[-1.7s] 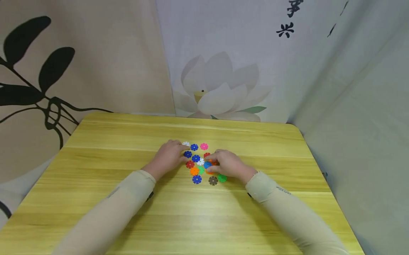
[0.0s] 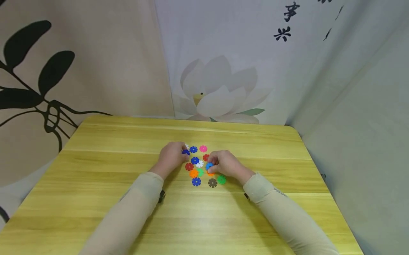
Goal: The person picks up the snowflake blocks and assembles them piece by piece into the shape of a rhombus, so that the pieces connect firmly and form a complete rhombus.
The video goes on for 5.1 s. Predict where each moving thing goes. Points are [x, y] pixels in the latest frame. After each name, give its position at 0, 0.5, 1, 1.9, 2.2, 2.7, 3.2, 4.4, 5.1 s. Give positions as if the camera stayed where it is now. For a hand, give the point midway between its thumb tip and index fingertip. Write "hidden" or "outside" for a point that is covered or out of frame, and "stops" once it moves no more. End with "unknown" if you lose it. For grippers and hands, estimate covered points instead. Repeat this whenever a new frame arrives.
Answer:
dark blue snowflake block: [186, 152] [200, 150] [201, 149] [203, 146] [202, 146] [204, 145] stops
light blue snowflake block: [210, 166] [213, 147] [208, 147] [207, 144] [207, 144] [209, 143] stops
left hand: [185, 155] [195, 148] [196, 147] [198, 144] [198, 143] [200, 143] stops
right hand: [205, 168] [208, 149] [205, 148] [204, 146] stops

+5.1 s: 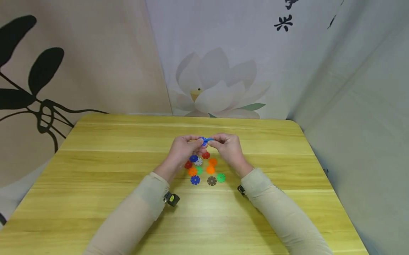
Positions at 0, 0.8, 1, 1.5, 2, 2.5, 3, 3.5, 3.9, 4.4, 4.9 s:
dark blue snowflake block: [204, 142] [192, 136] [192, 137] [192, 137] [192, 138] [193, 139] [192, 141] [189, 139] [189, 142] [188, 149] [186, 145]
light blue snowflake block: [208, 140] [199, 138] [199, 138] [199, 140] [201, 141] [202, 142] [202, 144] [200, 142] [197, 146] [193, 147] [192, 148]
red snowflake block: [206, 155] [206, 155] [207, 156] [207, 142] [207, 143] [207, 143] [206, 145] [205, 143] [203, 146] [200, 148] [199, 146]
left hand: [200, 139] [192, 135] [192, 135] [192, 136] [195, 136] [196, 138] [196, 140] [195, 138] stops
right hand: [204, 141] [201, 158] [203, 157] [205, 141] [205, 140] [205, 141] [203, 142] [202, 141] [204, 147] [207, 164] [211, 164]

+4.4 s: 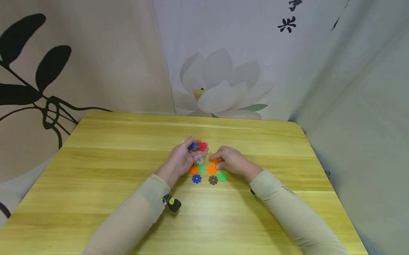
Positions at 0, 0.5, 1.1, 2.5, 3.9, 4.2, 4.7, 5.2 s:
orange snowflake block: [216, 163] [219, 162] [216, 146] [210, 142] stops
orange snowflake block: [212, 170] [212, 170] [212, 170] [212, 170] [212, 170] [211, 169] [211, 169] [217, 145]
right hand: [209, 163] [212, 164] [213, 146] [206, 142] [208, 146] [203, 171] [207, 166] [213, 143]

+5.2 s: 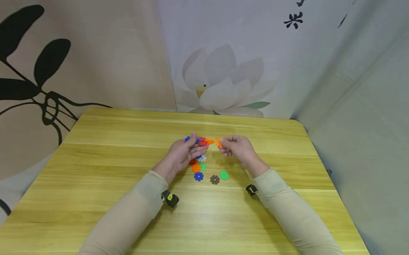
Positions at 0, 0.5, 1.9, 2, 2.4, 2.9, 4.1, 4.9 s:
dark blue snowflake block: [188, 139] [189, 139] [194, 141] [193, 140] [193, 141] [194, 144] [192, 147] [190, 146]
right hand: [216, 141] [214, 141] [214, 142] [214, 143] [214, 142] [214, 142] [214, 144] [220, 177]

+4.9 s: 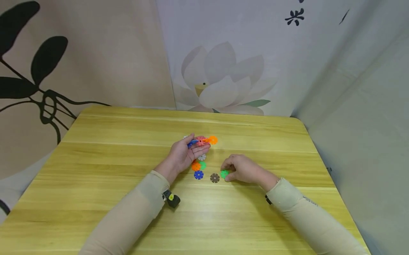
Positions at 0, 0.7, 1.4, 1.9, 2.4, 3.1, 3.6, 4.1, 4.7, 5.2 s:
dark blue snowflake block: [190, 145] [190, 145] [194, 147] [195, 161] [195, 166] stops
light blue snowflake block: [195, 142] [195, 143] [200, 144] [201, 156] [199, 160] [198, 158] stops
red snowflake block: [201, 141] [201, 141] [206, 143] [206, 152] [202, 154] [200, 153] stops
orange snowflake block: [207, 140] [208, 141] [211, 141] [210, 148] [204, 148] [202, 146] stops
orange snowflake block: [213, 140] [213, 140] [217, 140] [214, 144] [208, 143] [206, 142] [205, 140] stops
green snowflake block: [224, 174] [229, 170] [223, 140] [220, 142] [214, 142] [215, 143] [213, 142] stops
left hand: [194, 135] [194, 135] [198, 138] [207, 145] [205, 143] [202, 141] stops
right hand: [220, 176] [223, 172] [219, 138] [215, 142] [210, 141] [212, 141] [210, 142] [209, 143] [206, 143] [209, 141]

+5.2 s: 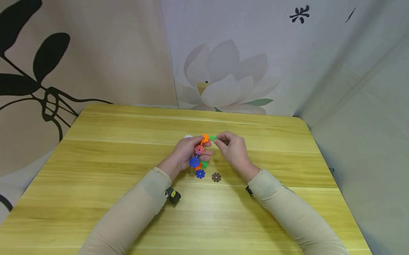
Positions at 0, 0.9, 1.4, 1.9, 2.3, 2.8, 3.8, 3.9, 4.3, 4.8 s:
dark blue snowflake block: [194, 163] [193, 165] [193, 168] [190, 170] [189, 172] [189, 175] [185, 170] [186, 170] [188, 171] [189, 173]
light blue snowflake block: [197, 157] [196, 158] [197, 160] [193, 163] [191, 165] [191, 169] [187, 163] [188, 163] [191, 165] [191, 166]
red snowflake block: [199, 150] [200, 152] [200, 155] [196, 157] [195, 160] [196, 163] [189, 156] [191, 157] [194, 158] [196, 161]
orange snowflake block: [202, 144] [203, 146] [203, 149] [199, 151] [198, 153] [199, 157] [191, 150] [192, 151] [195, 152] [198, 154]
orange snowflake block: [205, 139] [207, 142] [207, 145] [203, 147] [201, 148] [202, 152] [194, 146] [196, 147] [199, 148] [201, 150]
green snowflake block: [213, 138] [213, 140] [212, 141] [208, 143] [207, 143] [209, 147] [199, 141] [201, 142] [205, 143] [206, 145]
pink snowflake block: [208, 139] [208, 139] [208, 139] [208, 139] [208, 139] [208, 139] [215, 142] [214, 145] [213, 141] [210, 144]
right hand: [211, 140] [211, 140] [210, 141] [205, 144] [200, 146] [198, 151] [208, 144] [209, 143] [209, 138] [207, 140]

